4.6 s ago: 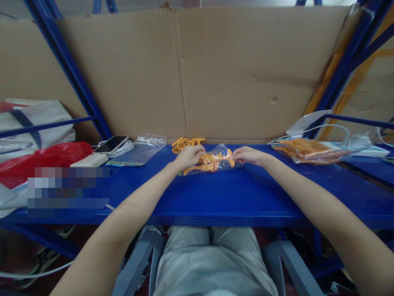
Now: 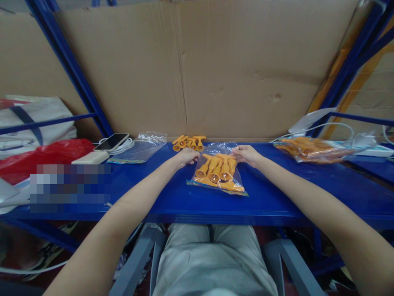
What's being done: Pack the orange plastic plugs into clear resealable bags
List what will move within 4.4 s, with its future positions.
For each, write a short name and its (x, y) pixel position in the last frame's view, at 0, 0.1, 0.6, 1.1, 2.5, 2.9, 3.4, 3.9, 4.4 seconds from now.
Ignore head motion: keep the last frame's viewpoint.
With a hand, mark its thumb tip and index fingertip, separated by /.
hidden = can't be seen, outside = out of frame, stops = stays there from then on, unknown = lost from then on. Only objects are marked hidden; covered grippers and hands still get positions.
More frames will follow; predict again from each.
left hand: (199, 157)/(198, 157) (199, 155)/(199, 155) (204, 151)/(202, 151) (199, 149)/(200, 148) (200, 153)/(202, 151) (198, 158)/(203, 156) (193, 156)/(201, 159) (192, 157)/(197, 161) (192, 154)/(198, 158)
right hand: (232, 150)/(234, 151) (232, 151)/(234, 151) (226, 156)/(226, 156) (226, 153)/(226, 152) (232, 153)/(233, 149) (233, 157)/(234, 154) (238, 156)/(236, 158) (237, 158)/(235, 161) (224, 155)/(234, 161)

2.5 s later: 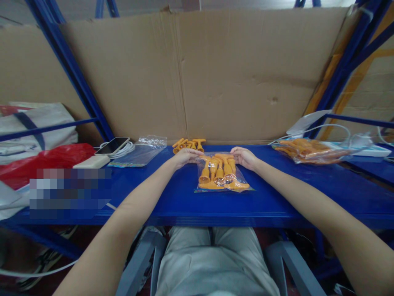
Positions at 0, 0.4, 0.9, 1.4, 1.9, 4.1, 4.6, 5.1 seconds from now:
clear bag full of orange plugs: (220, 173) (221, 173) (219, 172) (216, 172) (215, 172) (360, 147) (331, 139) hidden
left hand: (199, 156)/(202, 154) (198, 161)/(203, 158) (193, 159)/(201, 162) (192, 160)/(197, 163) (192, 157)/(198, 160) (198, 155)/(204, 156) stops
right hand: (232, 155)/(232, 151) (233, 159)/(233, 156) (238, 158)/(235, 160) (237, 161)/(235, 163) (223, 157)/(234, 163) (376, 151)/(366, 139) (340, 140)/(346, 138) unknown

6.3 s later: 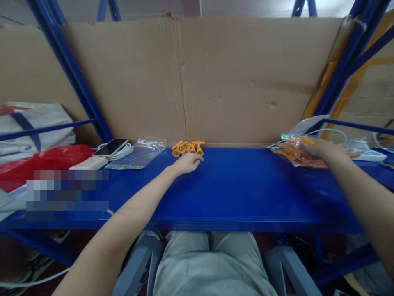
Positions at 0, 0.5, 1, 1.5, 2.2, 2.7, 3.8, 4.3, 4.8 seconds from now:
clear resealable bag with colored strip: (138, 155) (138, 155) (138, 155) (138, 155) (138, 155) (138, 155) (154, 150) (184, 150) (182, 153)
bunch of orange plastic plugs: (188, 148) (191, 148) (189, 149) (189, 149) (212, 150) (225, 149) (230, 149) (235, 152) (238, 152)
left hand: (199, 161)/(204, 162) (181, 151)/(185, 149) (175, 158)/(179, 148) (181, 158)/(184, 150) (206, 158)/(210, 152) (223, 158)/(223, 154) (162, 157)/(165, 155) (180, 161)/(181, 161) (191, 156)/(184, 153)
right hand: (300, 140)/(319, 141) (266, 142)/(273, 137) (222, 157)/(221, 149) (195, 157)/(190, 142) (216, 157)/(210, 145) (230, 155)/(228, 145) (225, 150)/(226, 146) (216, 154)/(215, 152) (227, 155)/(225, 150)

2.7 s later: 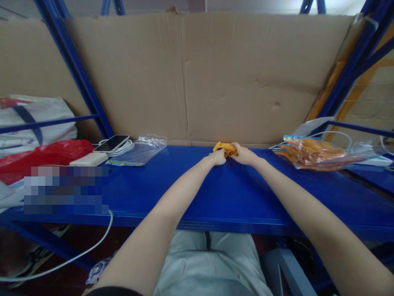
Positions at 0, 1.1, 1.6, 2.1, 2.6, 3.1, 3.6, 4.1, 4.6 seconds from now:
clear resealable bag with colored strip: (139, 151) (155, 147) (184, 149) (182, 151) stops
bunch of orange plastic plugs: (226, 149) (231, 149) (236, 153) (239, 152) (243, 152) stops
orange plastic plug: hidden hidden hidden hidden (222, 142) (221, 154) stops
left hand: (224, 158)/(224, 154) (162, 155)/(166, 153) (180, 160)/(182, 159) (192, 155)/(185, 152) (194, 160)/(190, 154) (193, 161)/(189, 154) (193, 161)/(190, 153) (210, 163)/(200, 166) (206, 162)/(201, 164)
right hand: (231, 156)/(229, 145) (227, 150)/(228, 146) (217, 154)/(216, 151) (228, 155)/(226, 150) (228, 146)/(227, 140) (227, 153)/(221, 149) stops

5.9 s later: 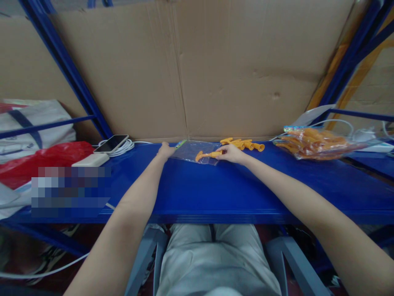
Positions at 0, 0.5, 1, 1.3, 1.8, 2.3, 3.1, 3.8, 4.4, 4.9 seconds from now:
clear resealable bag with colored strip: (195, 152) (199, 150) (201, 151) (200, 152) (203, 153) (202, 153) (195, 152) (193, 152) (195, 154) (204, 157)
orange plastic plug: (209, 155) (200, 152) (191, 153) (190, 156) (192, 159) (184, 159) (184, 159) (184, 159) (184, 159) (191, 162)
orange plastic plug: hidden hidden hidden hidden hidden hidden (231, 144) (219, 151) (215, 153) (209, 155)
left hand: (179, 148)/(170, 145) (182, 153)/(186, 147) (179, 152)/(183, 146) (177, 150)/(179, 146) (191, 146)/(194, 143) (193, 147)/(193, 144) (180, 147)/(178, 145) (179, 147)/(177, 144) (183, 147)/(181, 144) (192, 148)/(190, 145)
right hand: (216, 157)/(214, 155) (209, 155)/(206, 152) (200, 158)/(197, 154) (198, 161)/(196, 154) (198, 163)/(192, 157) (208, 157)/(202, 158) (232, 147)/(234, 143) (224, 150)/(220, 146) (220, 151)/(219, 148) (214, 156)/(216, 158)

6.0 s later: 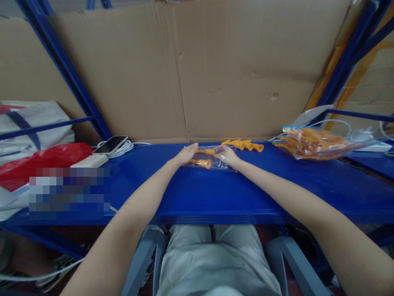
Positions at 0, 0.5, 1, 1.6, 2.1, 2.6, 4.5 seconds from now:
clear resealable bag with colored strip: (209, 158) (209, 157) (209, 157) (209, 157) (207, 157) (200, 154) (191, 152)
bunch of orange plastic plugs: (243, 146) (243, 146) (243, 146) (243, 146) (243, 146) (240, 144) (253, 146)
orange plastic plug: (199, 163) (200, 163) (200, 162) (200, 162) (198, 163) (189, 160) (179, 159)
orange plastic plug: (206, 151) (207, 152) (206, 151) (206, 151) (205, 151) (195, 150) (185, 149)
left hand: (197, 142)/(198, 143) (204, 151)/(203, 149) (203, 149)/(201, 148) (204, 150)/(204, 149) (202, 149)/(202, 149) (192, 147)/(192, 147) (181, 147)/(182, 146)
right hand: (214, 155)/(214, 149) (210, 161)/(212, 162) (209, 163)/(210, 163) (208, 165)/(208, 163) (209, 164)/(207, 163) (237, 138)/(235, 139) (232, 155)/(233, 154)

